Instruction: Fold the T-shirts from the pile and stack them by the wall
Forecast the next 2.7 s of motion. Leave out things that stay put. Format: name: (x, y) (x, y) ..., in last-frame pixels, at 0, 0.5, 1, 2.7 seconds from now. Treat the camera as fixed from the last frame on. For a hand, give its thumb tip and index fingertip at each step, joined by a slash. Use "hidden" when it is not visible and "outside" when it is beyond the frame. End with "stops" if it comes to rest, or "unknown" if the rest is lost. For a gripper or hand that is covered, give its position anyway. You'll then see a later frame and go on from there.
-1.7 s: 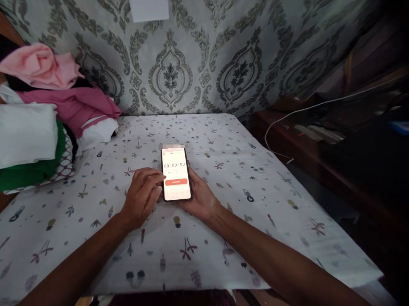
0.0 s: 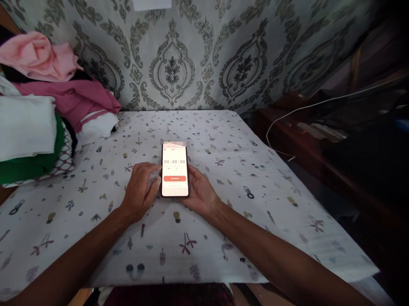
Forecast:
smartphone: (174, 170) (174, 169) (175, 169) (143, 109)
left hand: (158, 179)/(163, 169) (158, 179)/(163, 169) (160, 179)/(162, 168) (147, 116)/(132, 107)
right hand: (182, 164)/(169, 162) (182, 165)/(170, 161) (184, 164)/(171, 161) (205, 147)/(184, 147)

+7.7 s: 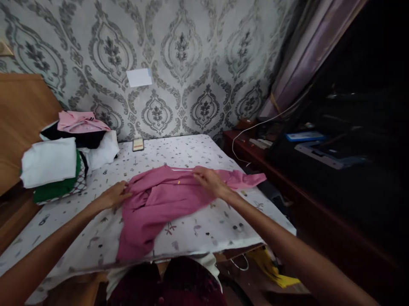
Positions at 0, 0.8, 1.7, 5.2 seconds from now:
dark pink smiley T-shirt: (169, 196) (180, 188) (170, 166) (167, 192)
right hand: (191, 177)/(187, 177) (168, 140)/(169, 144) unknown

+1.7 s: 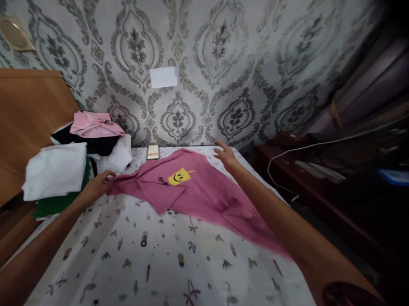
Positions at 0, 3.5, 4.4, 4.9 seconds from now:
dark pink smiley T-shirt: (189, 187) (186, 231) (188, 213) (187, 212)

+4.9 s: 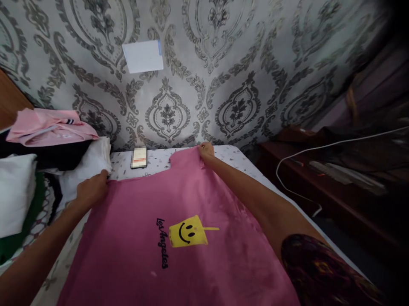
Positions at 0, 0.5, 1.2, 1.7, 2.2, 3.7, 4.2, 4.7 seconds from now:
dark pink smiley T-shirt: (182, 238) (181, 238) (184, 235) (182, 242) (182, 244) (189, 243) (182, 250) (181, 270)
right hand: (199, 147)/(197, 149) (194, 145)/(195, 148) (199, 146)/(196, 145) (226, 175)/(228, 177) (221, 176)/(218, 172) (110, 196)/(109, 194) (107, 191)/(107, 185) (69, 257)/(86, 245)

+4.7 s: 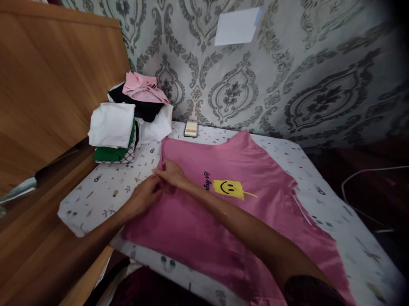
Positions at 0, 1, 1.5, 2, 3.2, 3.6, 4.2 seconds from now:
dark pink smiley T-shirt: (225, 204) (222, 197) (219, 198) (222, 200) (220, 214) (228, 218) (226, 213)
left hand: (161, 190)/(161, 192) (158, 165)/(153, 164) (160, 187)/(153, 189) unknown
right hand: (154, 171)/(160, 170) (170, 140)/(168, 143) (167, 140)/(167, 140) (169, 138)/(169, 136) (260, 266)/(252, 254) outside outside

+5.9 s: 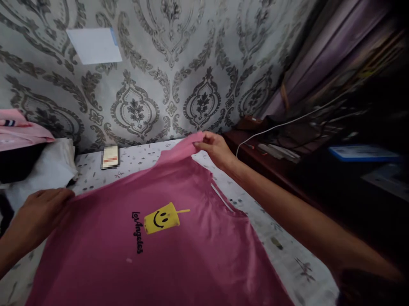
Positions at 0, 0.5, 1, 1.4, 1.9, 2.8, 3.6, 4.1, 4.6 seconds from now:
dark pink smiley T-shirt: (157, 234) (164, 265) (165, 262) (160, 253) (162, 253) (166, 255) (162, 259) (165, 270) (166, 275)
left hand: (72, 204)/(75, 201) (64, 238)/(76, 231) (115, 231)/(121, 216) (201, 228)/(208, 230) (201, 247)/(205, 250) (199, 183)/(201, 176) (208, 190)/(206, 182) (192, 293)/(184, 289) (130, 248)/(129, 246)
right hand: (193, 144)/(198, 142) (227, 217)/(222, 222) (210, 173)/(201, 169) (206, 169)/(201, 169) (206, 168)/(204, 167) (206, 169)/(204, 171) (201, 170)/(196, 169) (199, 184)/(196, 176) (149, 221)/(146, 216)

